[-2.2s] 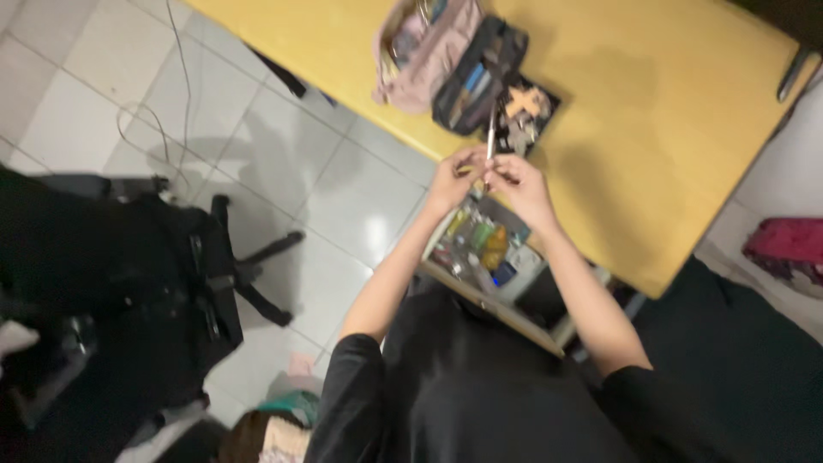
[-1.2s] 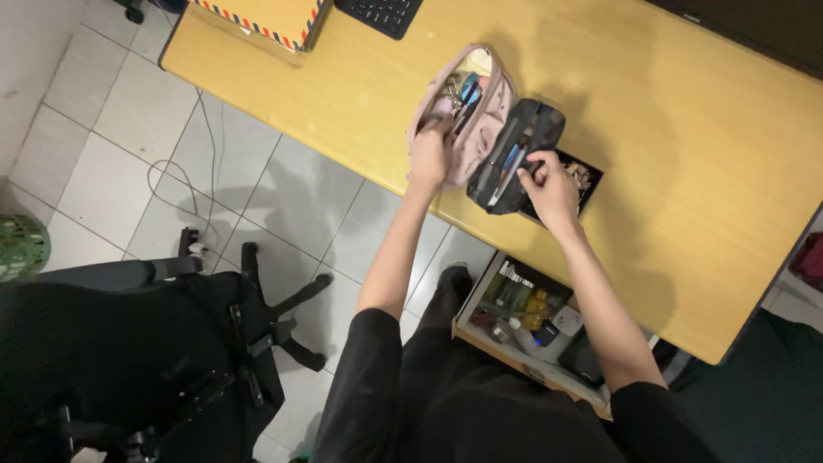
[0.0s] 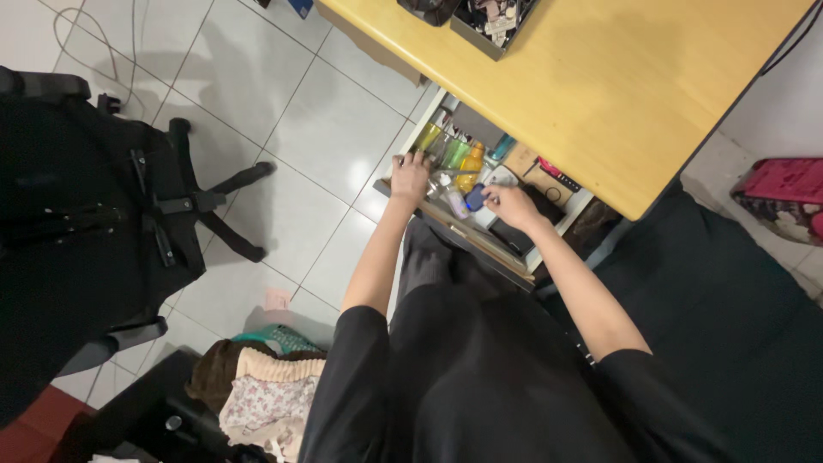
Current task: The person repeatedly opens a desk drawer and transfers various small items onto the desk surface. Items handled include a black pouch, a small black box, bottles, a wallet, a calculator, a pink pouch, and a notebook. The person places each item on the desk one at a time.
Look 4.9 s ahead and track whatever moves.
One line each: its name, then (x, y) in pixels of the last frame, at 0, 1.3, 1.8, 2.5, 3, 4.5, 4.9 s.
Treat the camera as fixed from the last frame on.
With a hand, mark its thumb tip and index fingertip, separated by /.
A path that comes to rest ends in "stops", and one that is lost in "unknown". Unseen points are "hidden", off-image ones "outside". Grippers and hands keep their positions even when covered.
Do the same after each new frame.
black box lid: (525, 221) (480, 165) (486, 162) (467, 46) (480, 11) (478, 80) (453, 124)
left hand: (421, 173)/(424, 162) (465, 167)/(457, 151) (469, 164)/(464, 150) (443, 51)/(437, 35) outside (445, 74)/(439, 58) (435, 144)/(423, 121)
right hand: (486, 204)/(483, 192) (559, 202)/(566, 186) (549, 191)/(555, 186) outside outside (535, 132)/(531, 123) (498, 220)/(493, 215)

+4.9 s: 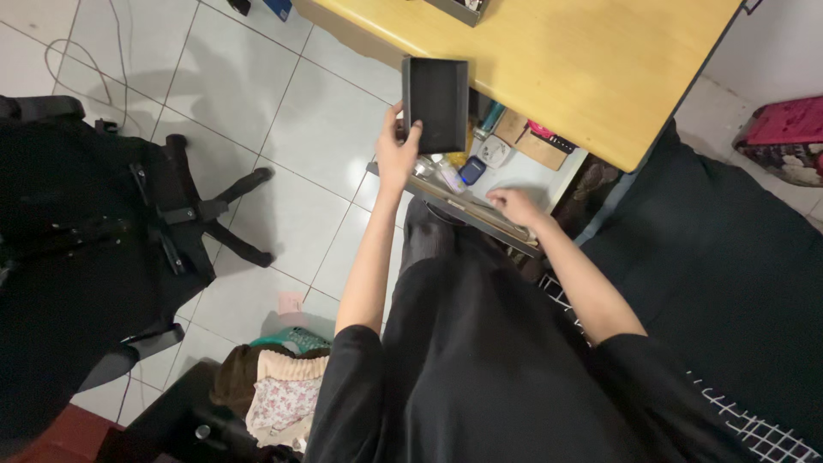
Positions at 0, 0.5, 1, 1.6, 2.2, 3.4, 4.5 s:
black box lid: (436, 105) (422, 113) (431, 94) (406, 75) (532, 68) (538, 16) (536, 25)
left hand: (418, 124)/(404, 103) (408, 137)/(393, 115) (419, 115)/(405, 95) (391, 100)/(376, 82) (516, 69)/(504, 44) (506, 55)/(522, 38) (479, 193)/(488, 159)
right hand: (491, 200)/(485, 195) (491, 218)/(490, 216) (499, 223)/(493, 214) (525, 41)/(529, 23) (605, 79)/(599, 77) (539, 177)/(543, 168) (523, 183)/(530, 160)

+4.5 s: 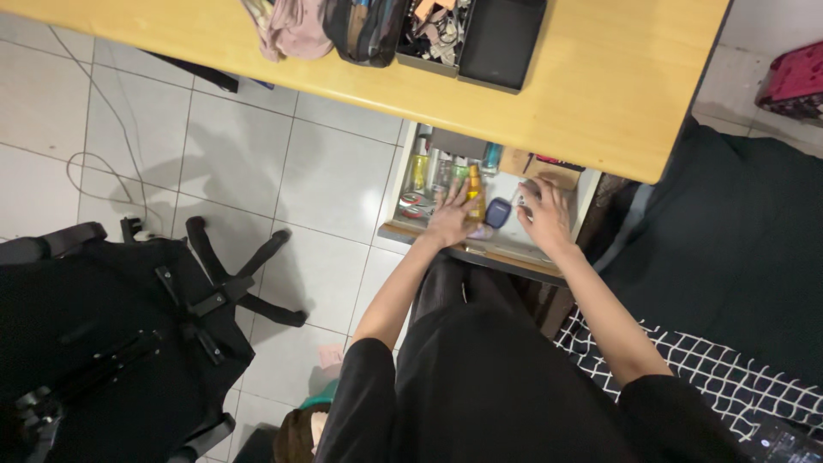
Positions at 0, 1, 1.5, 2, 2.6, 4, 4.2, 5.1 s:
dark bottle with silver cap: (444, 174) (430, 176) (422, 197) outside outside outside stops
green bottle with silver cap: (460, 174) (456, 189) (465, 205) (527, 27) outside outside stops
yellow bottle with silver cap: (419, 167) (419, 167) (419, 167) (419, 167) (419, 167) (416, 165) (413, 174) outside
orange spray bottle: (475, 190) (475, 190) (475, 190) (475, 190) (475, 190) (451, 186) (458, 189) outside
left hand: (478, 227)/(480, 191) (449, 187)/(430, 171) (440, 206)/(424, 182) (444, 19)/outside outside (412, 165)/(404, 161) (416, 182)/(400, 170) outside
right hand: (520, 210)/(521, 187) (446, 184)/(456, 182) (461, 220)/(463, 198) (534, 32)/(547, 5) outside (450, 203)/(457, 176) (456, 202)/(462, 176) outside

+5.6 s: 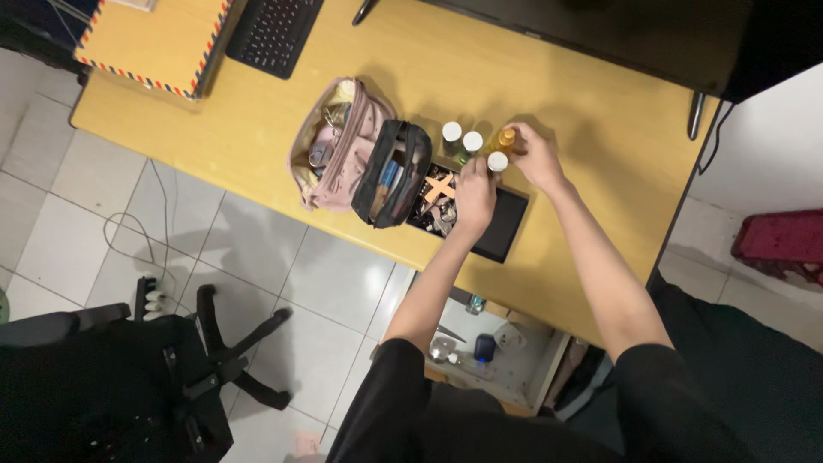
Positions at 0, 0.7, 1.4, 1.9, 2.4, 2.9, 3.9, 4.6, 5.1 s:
orange spray bottle: (505, 140) (489, 152) stops
gray watch box with red lining: (419, 344) (419, 344) (419, 344) (437, 338) (435, 341) (436, 362) (572, 277) (547, 162) (534, 154)
left hand: (497, 174)/(487, 161) (472, 205)/(464, 187) (412, 321)/(402, 300) (432, 343)/(420, 297) (423, 328)/(415, 299) (401, 345)/(405, 350) (551, 236)/(545, 206) (426, 213)/(433, 202) (444, 261)/(453, 250)
right hand: (504, 155)/(506, 130) (531, 178)/(535, 148) (468, 327)/(467, 310) (458, 330)/(467, 322) (462, 334)/(460, 324) (466, 361)/(469, 346) (572, 297)/(596, 286) (557, 175)/(569, 182) (533, 171)/(557, 167)

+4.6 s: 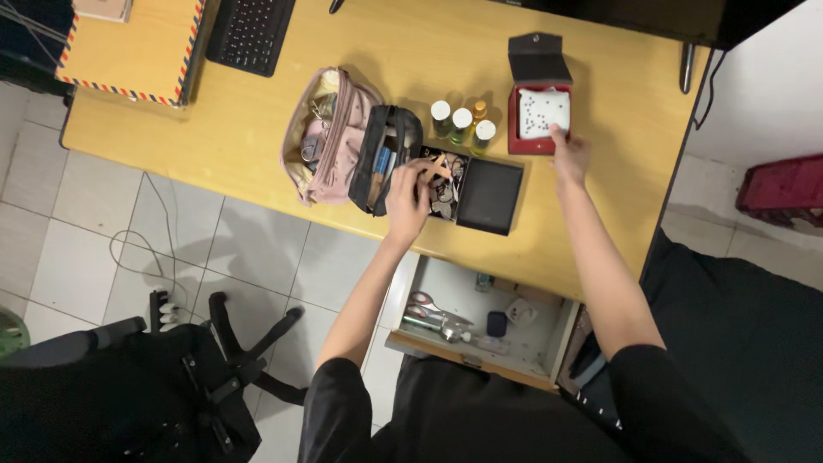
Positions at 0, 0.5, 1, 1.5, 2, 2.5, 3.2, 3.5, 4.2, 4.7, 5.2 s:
lilac spray bottle: (490, 345) (490, 345) (490, 345) (490, 345) (488, 340) (491, 344) (547, 256) (529, 153) (500, 144) stops
small clear glass bottle: (454, 331) (454, 331) (454, 331) (454, 331) (461, 330) (463, 331) (434, 257) (435, 213) (433, 196) (410, 170) (305, 112)
left hand: (425, 179)/(431, 167) (449, 229)/(456, 217) (441, 268)/(463, 251) (424, 318)/(429, 297) (453, 332)/(455, 314) (474, 344)/(458, 329) (441, 269)/(432, 248) (445, 228)/(432, 201) (443, 210)/(424, 182) (380, 200)/(355, 176) (293, 161)/(272, 144)
right hand: (552, 129)/(564, 134) (526, 128)/(551, 122) (546, 270)/(548, 263) (500, 332)/(499, 323) (486, 346)/(483, 335) (485, 355)/(487, 340) (558, 260)/(561, 246) (536, 164)/(550, 146) (503, 151)/(521, 121) (405, 173)/(409, 148) (312, 134)/(302, 103)

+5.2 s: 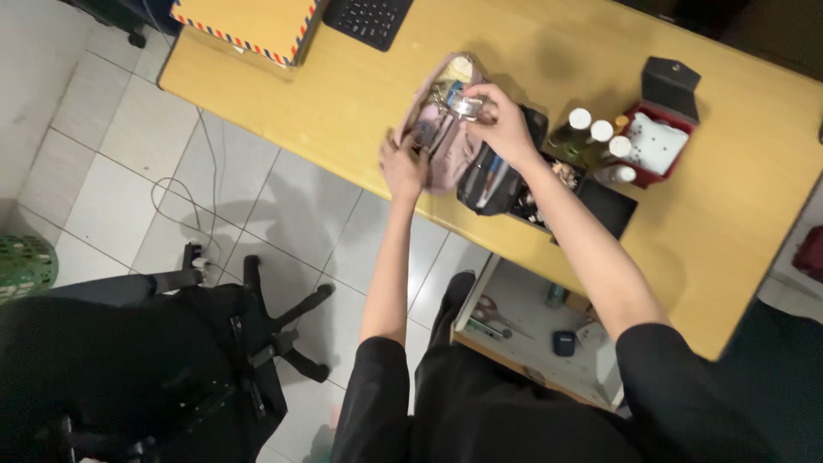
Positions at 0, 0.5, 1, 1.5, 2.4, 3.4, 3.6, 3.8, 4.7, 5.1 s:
small clear glass bottle: (467, 107) (442, 87) hidden hidden hidden hidden hidden hidden hidden hidden
blue bottle with silver cap: (556, 296) (556, 296) (556, 296) (556, 296) (577, 310) (708, 269) (740, 150) (703, 87) (642, 108) (663, 144)
left hand: (424, 152)/(408, 131) (438, 164)/(408, 120) (445, 170)/(431, 140) (534, 315)/(542, 297) (544, 363)/(551, 349) (613, 297)/(618, 277) (596, 197)/(599, 175) (593, 152)/(594, 126) (606, 170)/(632, 114) (577, 249)/(585, 211)
right hand: (465, 130)/(466, 97) (452, 98)/(438, 76) (500, 114)/(493, 90) (664, 292)/(661, 281) (563, 327)/(587, 310) (695, 279)/(756, 247) (718, 159)/(791, 120) (688, 102)/(737, 57) (666, 116)/(644, 87) (745, 175)/(759, 138)

